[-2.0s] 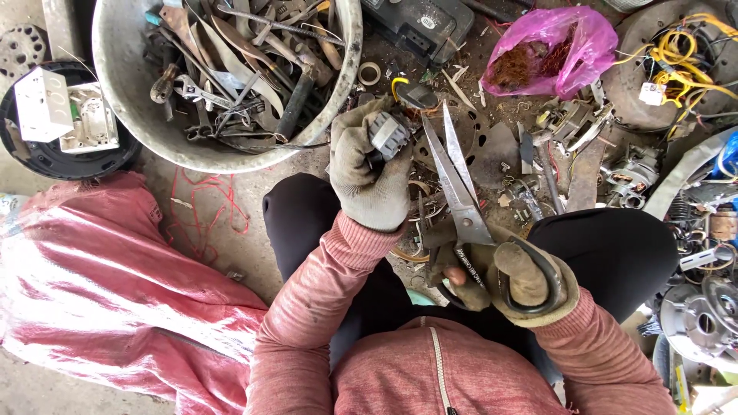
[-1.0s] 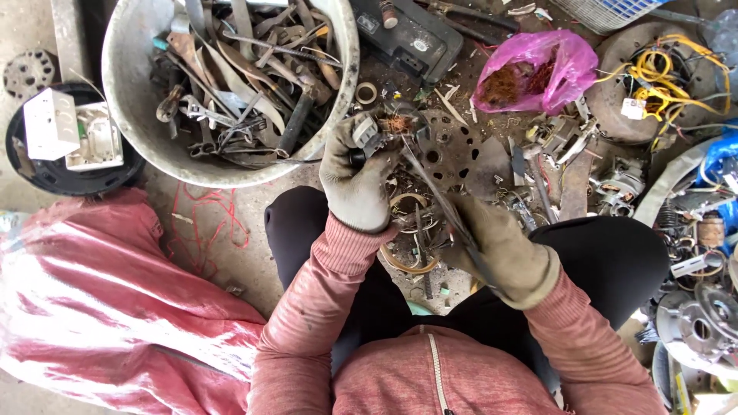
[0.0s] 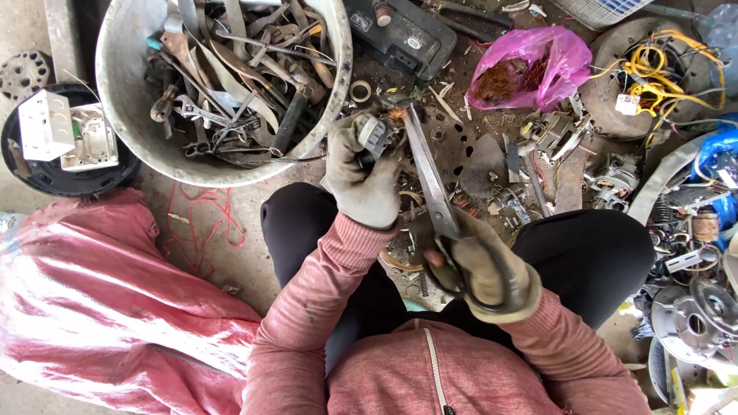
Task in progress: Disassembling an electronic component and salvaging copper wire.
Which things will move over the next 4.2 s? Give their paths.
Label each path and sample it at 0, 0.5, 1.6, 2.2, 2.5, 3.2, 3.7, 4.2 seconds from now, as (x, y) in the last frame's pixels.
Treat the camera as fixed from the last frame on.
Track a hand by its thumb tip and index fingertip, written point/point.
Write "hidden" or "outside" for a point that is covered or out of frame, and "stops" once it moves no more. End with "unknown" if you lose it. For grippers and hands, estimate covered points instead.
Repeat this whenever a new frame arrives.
small grey electronic component with coil: (376, 130) (352, 117) (403, 133) (409, 137) (416, 135) (448, 141) (431, 145) (440, 140)
tuft of copper wire: (395, 115) (369, 105) (427, 124) hidden hidden hidden hidden (472, 141)
left hand: (390, 151)/(372, 143) (365, 140)/(345, 123) (408, 148)/(401, 130) (400, 155)/(407, 131) (411, 136)/(421, 108) (440, 154)/(450, 136) (438, 161)/(433, 124) (446, 161)/(440, 142)
right hand: (463, 227)/(418, 228) (445, 238)/(444, 199) (424, 139)/(431, 87) (432, 121)/(442, 123) (487, 123)/(486, 112) (496, 151)/(504, 148) (488, 156)/(489, 138) (497, 161)/(498, 152)

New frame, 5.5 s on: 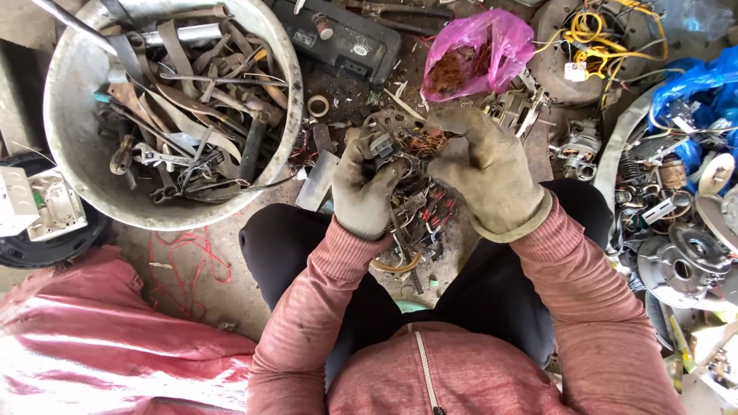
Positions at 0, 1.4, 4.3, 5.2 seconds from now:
small grey electronic component with coil: (386, 148) (420, 168) hidden (288, 187)
left hand: (396, 169)/(385, 149) (408, 169)/(410, 142) unknown
right hand: (437, 163)/(434, 127) (461, 169)/(456, 148) (465, 41)/(469, 31) (419, 138)/(429, 103)

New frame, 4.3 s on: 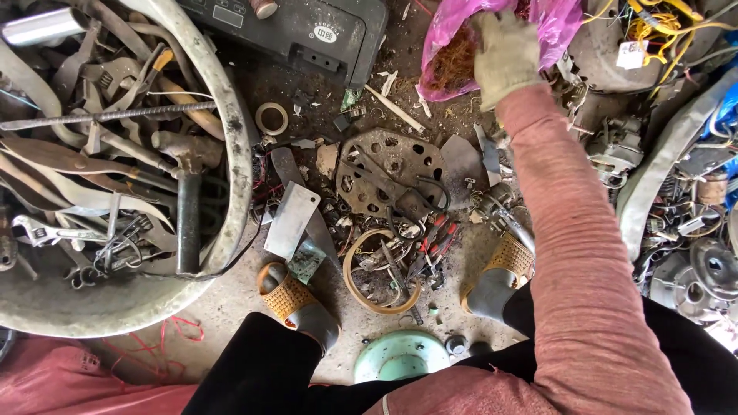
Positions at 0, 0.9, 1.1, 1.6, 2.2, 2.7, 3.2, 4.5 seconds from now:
large black-handled scissors: (398, 191) (398, 191) (395, 184) outside hidden hidden hidden hidden
right hand: (474, 48)/(481, 28) (405, 206)/(418, 157) (423, 197)/(411, 164) (513, 371)/(508, 338) outside outside outside outside

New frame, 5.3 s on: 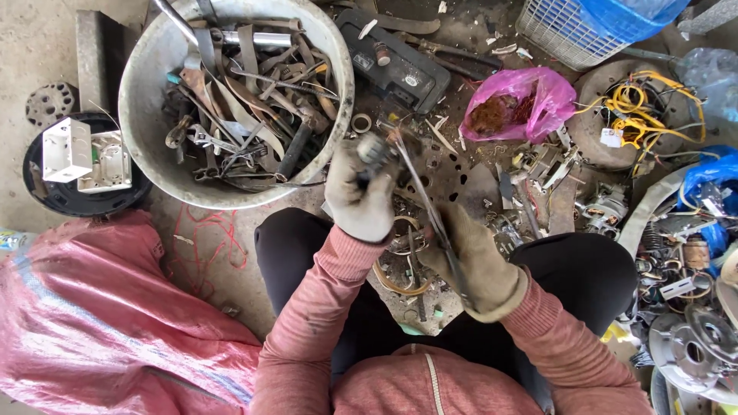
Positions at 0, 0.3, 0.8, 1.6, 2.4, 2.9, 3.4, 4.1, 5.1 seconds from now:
large black-handled scissors: (438, 225) (442, 233) (448, 232) (436, 226) (452, 226) (454, 225) (448, 224) (452, 232) (466, 221)
small grey electronic component with coil: (374, 148) (360, 145) (368, 145) (365, 149) (366, 143) (379, 155) (362, 144) (372, 154) (389, 151)
left hand: (390, 169)/(374, 174) (373, 163)/(363, 159) (382, 162)/(373, 158) (378, 168)/(366, 175) (381, 161)/(365, 165) (385, 166)/(371, 169) (377, 168)/(360, 168) (384, 171)/(373, 175) (391, 169)/(374, 178)
right hand: (425, 256)/(424, 216) (444, 271)/(425, 235) (480, 259)/(427, 245) (468, 243)/(420, 235) (479, 254)/(433, 234) (498, 242)/(434, 245) (439, 255)/(442, 220) (491, 252)/(433, 243) (505, 228)/(448, 240)

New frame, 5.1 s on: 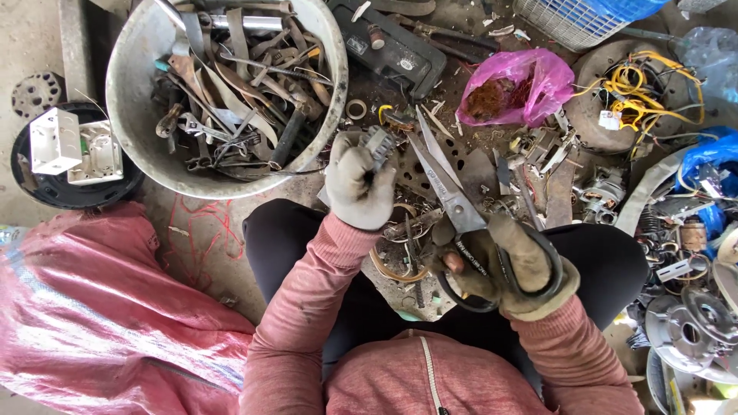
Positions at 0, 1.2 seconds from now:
large black-handled scissors: (461, 212) (449, 151)
small grey electronic component with coil: (382, 141) (367, 125)
left hand: (384, 159)/(367, 168) (370, 146)/(358, 138)
right hand: (500, 220)/(443, 232) (450, 175)/(453, 174)

